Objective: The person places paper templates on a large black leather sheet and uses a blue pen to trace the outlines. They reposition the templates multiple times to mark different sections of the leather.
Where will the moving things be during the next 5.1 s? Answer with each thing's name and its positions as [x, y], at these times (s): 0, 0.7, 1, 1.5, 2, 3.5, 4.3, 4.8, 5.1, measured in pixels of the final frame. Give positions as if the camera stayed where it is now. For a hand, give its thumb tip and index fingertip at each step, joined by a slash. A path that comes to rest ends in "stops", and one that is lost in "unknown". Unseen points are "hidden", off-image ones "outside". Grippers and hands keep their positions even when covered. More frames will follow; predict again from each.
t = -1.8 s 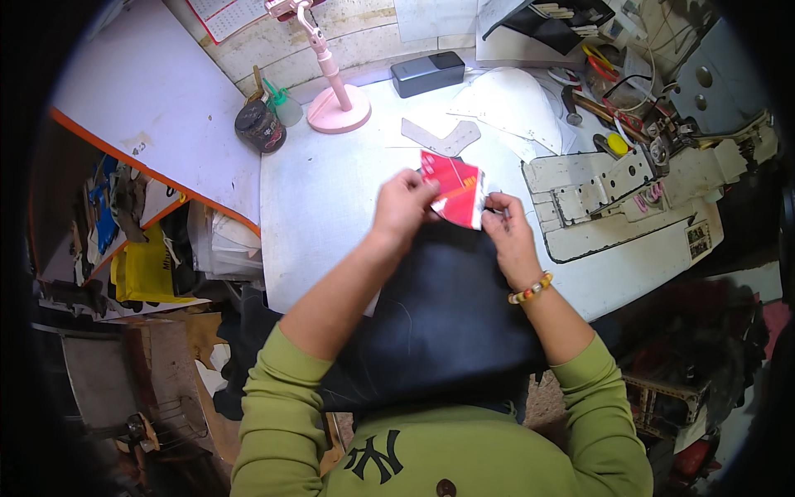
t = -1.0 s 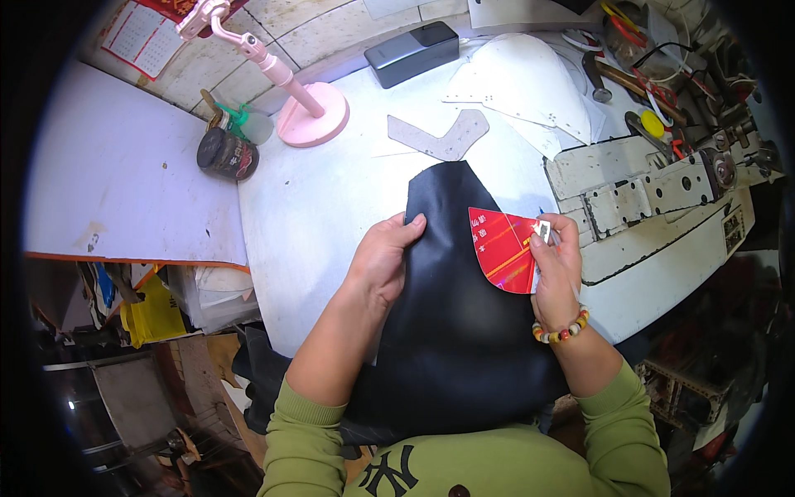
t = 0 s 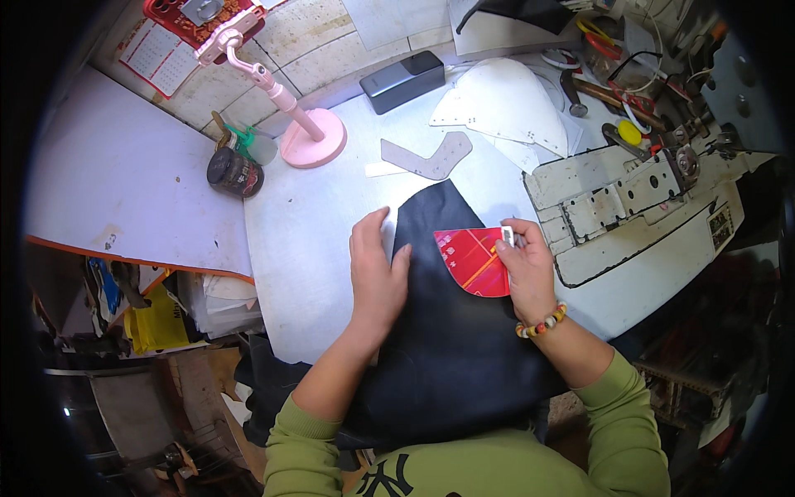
red glossy paper template: [476, 258] [445, 225] [446, 221] [436, 227] [438, 227] [435, 220] stops
thin pen with blue tip: [512, 252] [493, 240] [486, 217] [469, 217] [482, 257] [483, 263] [479, 260] [487, 255] [508, 236]
left hand: [407, 250]/[388, 214] [458, 256]/[452, 224] [455, 261]/[450, 231] [436, 273]/[440, 247] [428, 268]/[437, 239] [452, 256]/[451, 243] [437, 262]/[455, 241] [436, 261]/[456, 243] [444, 262]/[460, 241]
right hand: [496, 239]/[499, 221] [477, 233]/[477, 212] [479, 212]/[471, 199] [459, 203]/[451, 194] [469, 257]/[465, 233] [473, 249]/[465, 235] [466, 248]/[462, 240] [479, 241]/[471, 228] [499, 230]/[488, 213]

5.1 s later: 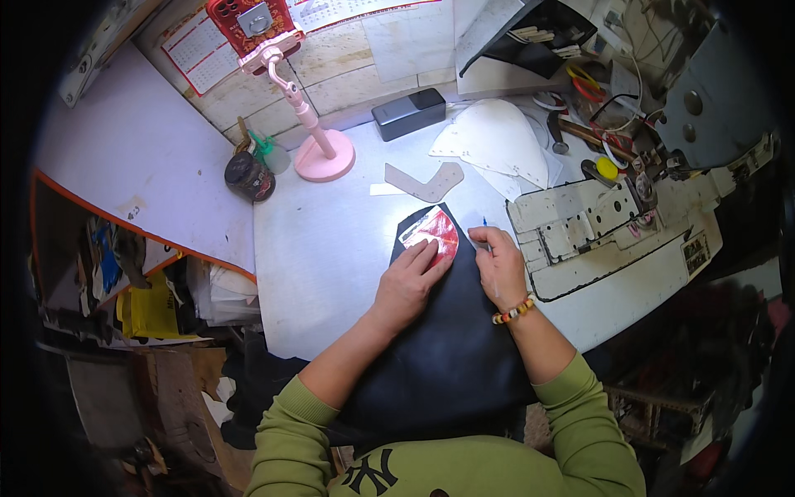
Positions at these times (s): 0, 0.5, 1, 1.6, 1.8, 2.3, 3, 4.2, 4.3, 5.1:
thin pen with blue tip: [491, 255] [487, 259] [475, 266] [473, 257] [483, 256] [477, 267] [478, 269] [485, 264] stops
left hand: [432, 275]/[448, 257] [464, 257]/[462, 240] [423, 250]/[422, 229] [419, 269]/[423, 249] [419, 266]/[424, 246] [412, 268]/[410, 232] [426, 271]/[419, 241] [436, 265]/[441, 244] [435, 265]/[441, 244] [450, 261]/[441, 239]
right hand: [482, 249]/[474, 234] [477, 247]/[471, 234] [465, 253]/[461, 240] [466, 244]/[458, 235] [475, 245]/[470, 232] [468, 259]/[464, 250] [469, 256]/[464, 247] [474, 257]/[468, 245] [473, 256]/[468, 245] [472, 245]/[465, 236]

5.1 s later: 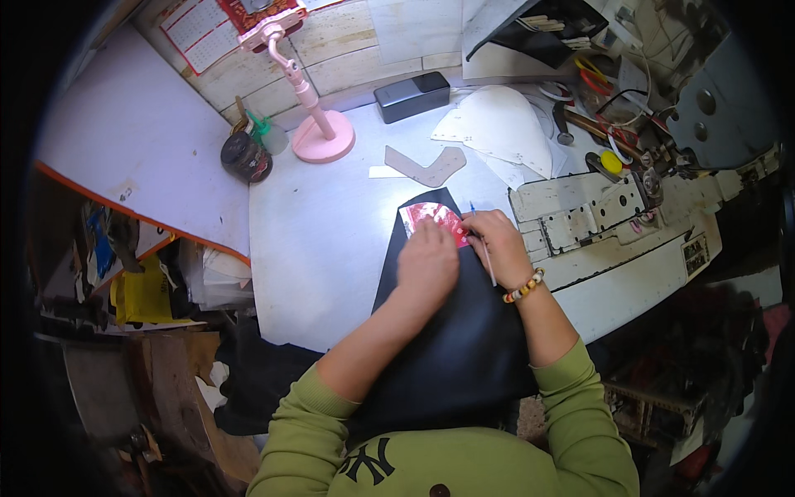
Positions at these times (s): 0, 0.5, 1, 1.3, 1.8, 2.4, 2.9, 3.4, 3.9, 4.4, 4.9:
thin pen with blue tip: [484, 246] [499, 236] [486, 242] [485, 241] [493, 238] [486, 238] [484, 237] [487, 231] [487, 234] [487, 234] [455, 271]
left hand: [449, 248]/[440, 225] [467, 258]/[457, 227] [445, 240]/[447, 230] [443, 241]/[446, 232] [445, 244]/[452, 229] [451, 249]/[456, 227] stops
right hand: [472, 233]/[466, 222] [484, 220]/[477, 213] [473, 237]/[467, 226] [474, 238]/[467, 225] [479, 231]/[473, 218] [479, 231]/[467, 218] [477, 232]/[464, 217] [476, 222]/[467, 211] [475, 224]/[464, 215] [476, 225]/[464, 215] [438, 267]/[432, 246]

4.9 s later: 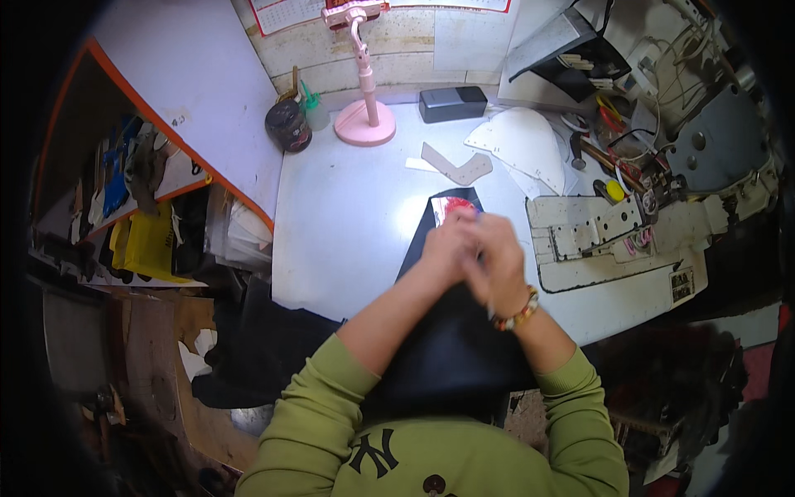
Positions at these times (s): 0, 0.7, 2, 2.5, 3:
red glossy paper template: [456, 214] [468, 226] [462, 220] [451, 215] [451, 215]
thin pen with blue tip: [481, 255] [358, 376] [514, 235] [455, 206] [445, 208]
left hand: [475, 251]/[474, 243] [460, 212]/[471, 209] [481, 252]/[476, 220] [511, 271]/[493, 229] [517, 278]/[495, 228]
right hand: [465, 251]/[464, 230] [356, 377]/[328, 363] [506, 220]/[499, 204] [438, 227]/[447, 227] [431, 222]/[439, 220]

